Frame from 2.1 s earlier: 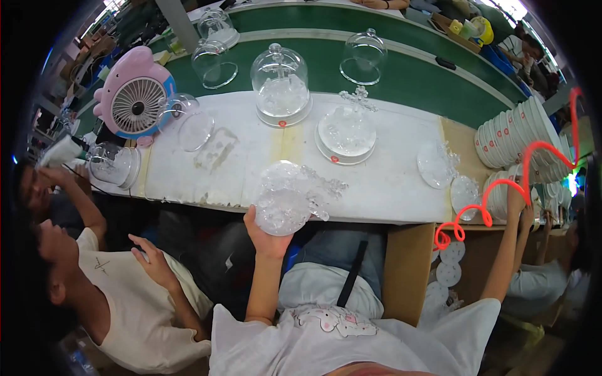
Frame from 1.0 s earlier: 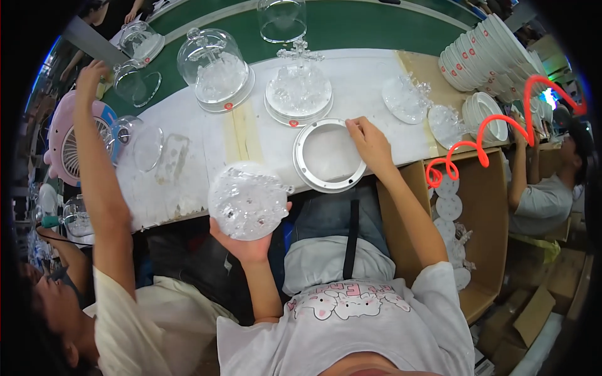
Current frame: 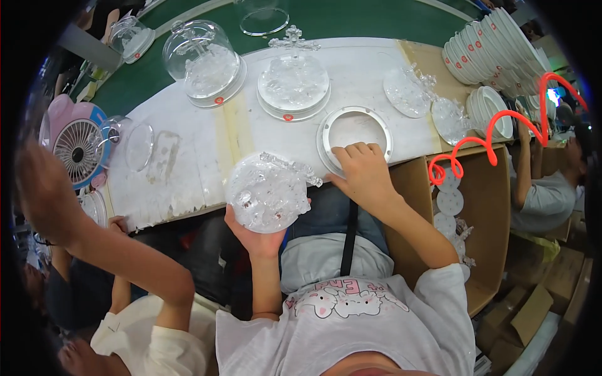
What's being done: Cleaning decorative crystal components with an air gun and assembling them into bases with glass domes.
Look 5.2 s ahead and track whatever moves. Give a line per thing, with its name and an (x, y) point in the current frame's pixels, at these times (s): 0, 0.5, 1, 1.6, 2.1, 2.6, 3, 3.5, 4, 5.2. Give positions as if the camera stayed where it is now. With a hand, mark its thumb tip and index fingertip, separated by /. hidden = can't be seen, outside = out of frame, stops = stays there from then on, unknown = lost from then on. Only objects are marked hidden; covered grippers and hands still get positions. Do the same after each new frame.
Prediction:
clear crystal cross ornament on disc: (269, 192) (280, 190) (359, 157) (386, 121) (380, 122) (379, 122) (377, 123) (380, 122) (387, 126) (293, 93)
white ring base: (355, 141) (364, 128) (372, 111) (361, 126) (364, 129) (367, 128) (366, 129) (371, 128) (384, 133) (293, 103)
crystal cross ornament on white base: (293, 86) (293, 86) (293, 86) (293, 86) (293, 86) (293, 86) (293, 86) (293, 86) (293, 86) (185, 149)
left hand: (226, 205)/(254, 172) (239, 200)/(266, 173) (302, 148)/(342, 134) (359, 156)/(332, 113) (373, 165)/(340, 123) (371, 164)/(341, 118) (369, 164)/(343, 119) (371, 163)/(348, 119) (381, 165)/(359, 106) (213, 154)/(157, 170)
right hand: (339, 169)/(340, 152) (401, 149)/(390, 145) (402, 177)/(405, 131) (427, 106)/(431, 107) (424, 111)/(430, 110) (421, 114)/(428, 110) (419, 113)/(426, 109) (413, 114)/(424, 112) (414, 140)/(424, 118) (307, 130)/(319, 65)

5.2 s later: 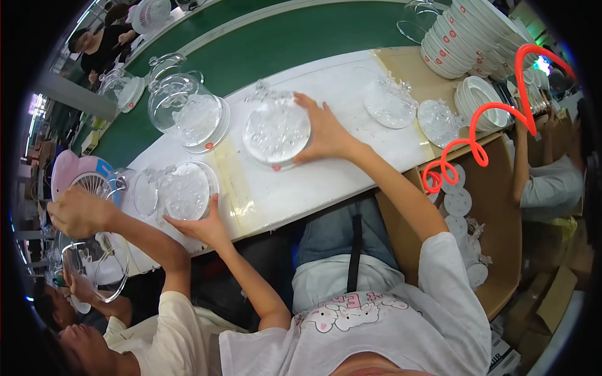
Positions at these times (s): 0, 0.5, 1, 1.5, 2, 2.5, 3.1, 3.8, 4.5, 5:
clear crystal cross ornament on disc: (277, 129) (249, 171) stops
white ring base: (278, 138) (255, 175) stops
crystal cross ornament on white base: (189, 192) (203, 183) (157, 236) stops
white ring base: hidden (496, 100) (486, 105) (556, 240) (359, 195) (336, 144) (336, 143) (348, 129) (322, 120) (322, 120)
clear crystal cross ornament on disc: (390, 102) (390, 102) (390, 102) (390, 102) (390, 102) (390, 102) (391, 101) (392, 83) (355, 134) (358, 112)
left hand: (214, 195)/(165, 215) (258, 214)/(206, 217) (334, 214)/(288, 187) (344, 221)/(344, 200) (327, 175)/(330, 164) (337, 188)/(309, 163) (342, 181)/(317, 150) (368, 161)/(368, 143) (308, 141)/(338, 122) (384, 153)/(334, 117)
right hand: (296, 163)/(296, 96) (344, 227)/(327, 195) (499, 120)/(500, 129) (542, 210)/(544, 195) (407, 202)/(392, 175) (351, 179)/(342, 156) (401, 99)/(404, 90) (416, 78)/(414, 67) (421, 121)/(402, 101) (386, 82)/(381, 74)

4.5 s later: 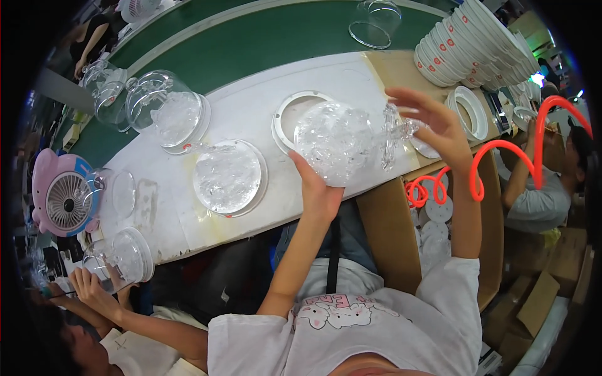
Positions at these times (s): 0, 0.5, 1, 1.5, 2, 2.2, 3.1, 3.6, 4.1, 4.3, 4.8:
clear crystal cross ornament on disc: (227, 175) (227, 175) (227, 175) (227, 175) (227, 175) (227, 175) (227, 175) (227, 175) (224, 176) (221, 182) (160, 200)
white ring base: (232, 180) (232, 180) (232, 180) (232, 180) (232, 180) (232, 180) (232, 180) (232, 180) (229, 180) (227, 185) (170, 202)
white ring base: (306, 122) (306, 122) (307, 130) (308, 131) (308, 131) (309, 130) (311, 129) (311, 128) (304, 125) (295, 124) (263, 136)
clear crystal cross ornament on disc: (339, 143) (342, 119) (317, 111) (309, 120) (310, 122) (312, 122) (313, 120) (312, 120) (305, 117) (294, 116) (258, 128)
left hand: (288, 148)/(321, 127) (368, 166)/(317, 123) (330, 159)/(274, 126) unknown
right hand: (410, 135)/(392, 112) (376, 89)/(370, 80) (330, 71)/(322, 60) (315, 80)/(309, 71) (315, 84)/(309, 75) (316, 85)/(313, 75) (342, 138)/(341, 97) (338, 140)/(339, 100) (334, 150)/(327, 93) (323, 148)/(315, 92) (343, 115)/(337, 81)

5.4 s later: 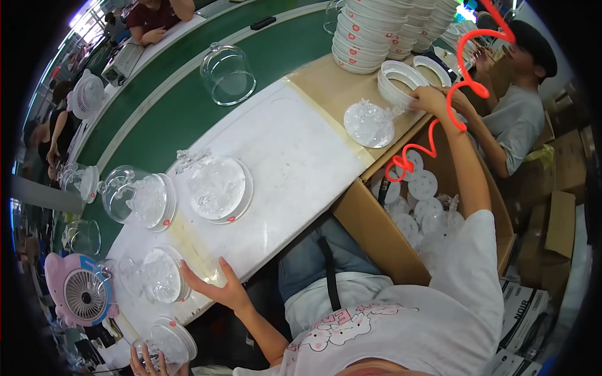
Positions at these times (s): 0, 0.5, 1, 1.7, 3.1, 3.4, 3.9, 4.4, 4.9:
white ring base: (403, 84) (407, 55) (298, 162) (293, 160) (283, 160) (297, 156) (296, 158) (302, 158) (302, 152)
clear crystal cross ornament on disc: (370, 123) (370, 123) (370, 123) (368, 125) (324, 107) (335, 109) (298, 147) (298, 152) (296, 142)
left hand: (219, 261)/(182, 265) (232, 258)/(197, 253) (328, 194)/(310, 169) (305, 191)/(309, 170) (313, 180)/(306, 163) (291, 190)/(283, 163) (310, 187)/(255, 151) (309, 188)/(265, 151) (314, 186)/(266, 149)
right hand: (412, 107)/(412, 101) (419, 62)/(417, 64) (323, 119)/(315, 128) (381, 125)/(380, 115) (348, 96)/(347, 86) (357, 104)/(356, 93) (314, 138)/(310, 127) (309, 152)/(306, 143) (310, 123)/(303, 98)

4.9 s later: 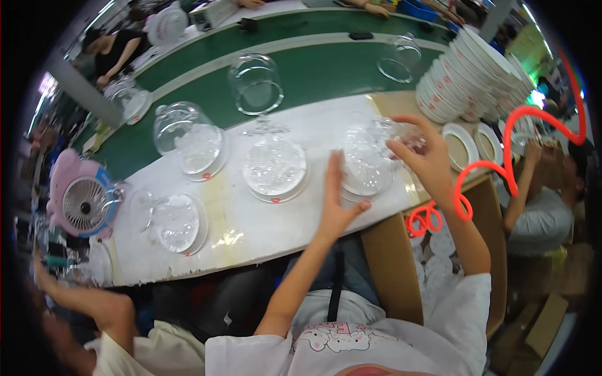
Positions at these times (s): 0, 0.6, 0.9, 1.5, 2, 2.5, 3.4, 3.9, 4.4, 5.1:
clear crystal cross ornament on disc: (373, 158) (373, 189) (373, 160) (365, 163) (364, 163) (365, 165) (366, 163) (367, 164) (368, 165) (361, 164)
left hand: (368, 203)/(334, 152) (330, 160)/(362, 163) (355, 195)/(332, 155) (359, 201)/(332, 155) unknown
right hand: (390, 147)/(391, 123) (387, 172)/(383, 159) (389, 136)/(388, 128) (369, 134)/(369, 127) (364, 134)/(364, 128) (363, 136)/(363, 128) (369, 133)/(370, 125) (364, 135)/(366, 126) (366, 137)/(368, 131) (383, 199)/(381, 138)

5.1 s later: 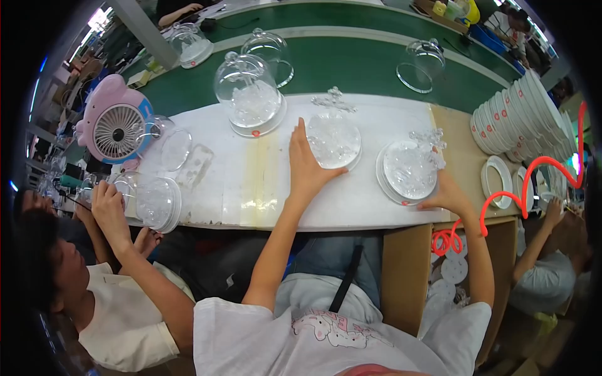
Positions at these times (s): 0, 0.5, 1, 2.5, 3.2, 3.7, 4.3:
white ring base: (333, 144) (237, 184) (218, 173) stops
clear crystal cross ornament on disc: (333, 137) (232, 181) (213, 167) stops
white ring base: (406, 174) (361, 173) (300, 171) (304, 170) (302, 170) (295, 169) (295, 169)
clear crystal cross ornament on disc: (412, 167) (361, 167) (299, 164) (302, 161) (300, 163) (294, 161) (294, 161)
clear glass dome with knob: (420, 66) (420, 66) (420, 66) (318, 132) (301, 149) (288, 140) (288, 140)
left hand: (346, 171)/(300, 122) (256, 206)/(201, 182) (252, 204)/(231, 194) (307, 202)/(265, 166) (307, 202)/(263, 167) (294, 217)/(282, 195) (442, 233)/(446, 223)
right hand: (421, 208)/(436, 150) (377, 205)/(386, 145) (396, 91)/(405, 78) (296, 103)/(306, 84) (283, 133)/(295, 111) (346, 296)/(346, 273) (429, 235)/(413, 243)

